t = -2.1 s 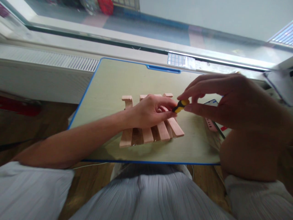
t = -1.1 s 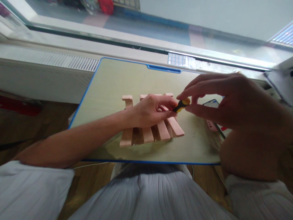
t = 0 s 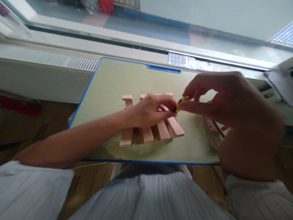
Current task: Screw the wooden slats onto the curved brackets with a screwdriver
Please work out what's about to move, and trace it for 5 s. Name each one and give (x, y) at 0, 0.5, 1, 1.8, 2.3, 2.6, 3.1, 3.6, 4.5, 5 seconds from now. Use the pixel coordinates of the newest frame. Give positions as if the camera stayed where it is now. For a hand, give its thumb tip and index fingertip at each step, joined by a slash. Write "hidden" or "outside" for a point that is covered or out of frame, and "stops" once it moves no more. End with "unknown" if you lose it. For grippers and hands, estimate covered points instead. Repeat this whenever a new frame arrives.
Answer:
right hand: (180, 105)/(188, 102) (190, 105)/(189, 104) (183, 108)/(192, 107) (187, 106)/(190, 106) (180, 102)/(194, 104) (189, 107)/(181, 105) (186, 106)/(191, 107) (179, 111)/(183, 102) (182, 105)/(194, 106) (191, 107)/(185, 106)

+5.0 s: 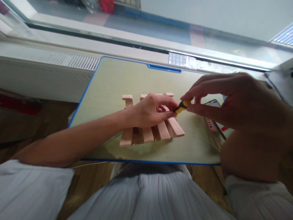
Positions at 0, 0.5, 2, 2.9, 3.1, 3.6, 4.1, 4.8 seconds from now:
right hand: (192, 107)/(186, 106) (185, 105)/(193, 106) (184, 103)/(195, 106) (183, 105)/(187, 104) (180, 104)/(187, 103) (187, 108)/(180, 105) (182, 104)/(192, 106) (183, 108)/(189, 106)

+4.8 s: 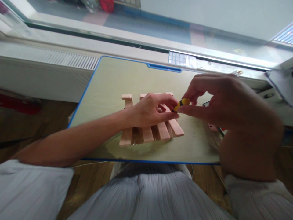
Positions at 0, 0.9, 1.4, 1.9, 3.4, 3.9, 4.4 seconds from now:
right hand: (183, 108)/(189, 106) (178, 109)/(190, 106) (179, 112)/(178, 103) (183, 106)/(190, 106) (187, 109)/(181, 108) (180, 108)/(191, 107) (188, 106)/(183, 105)

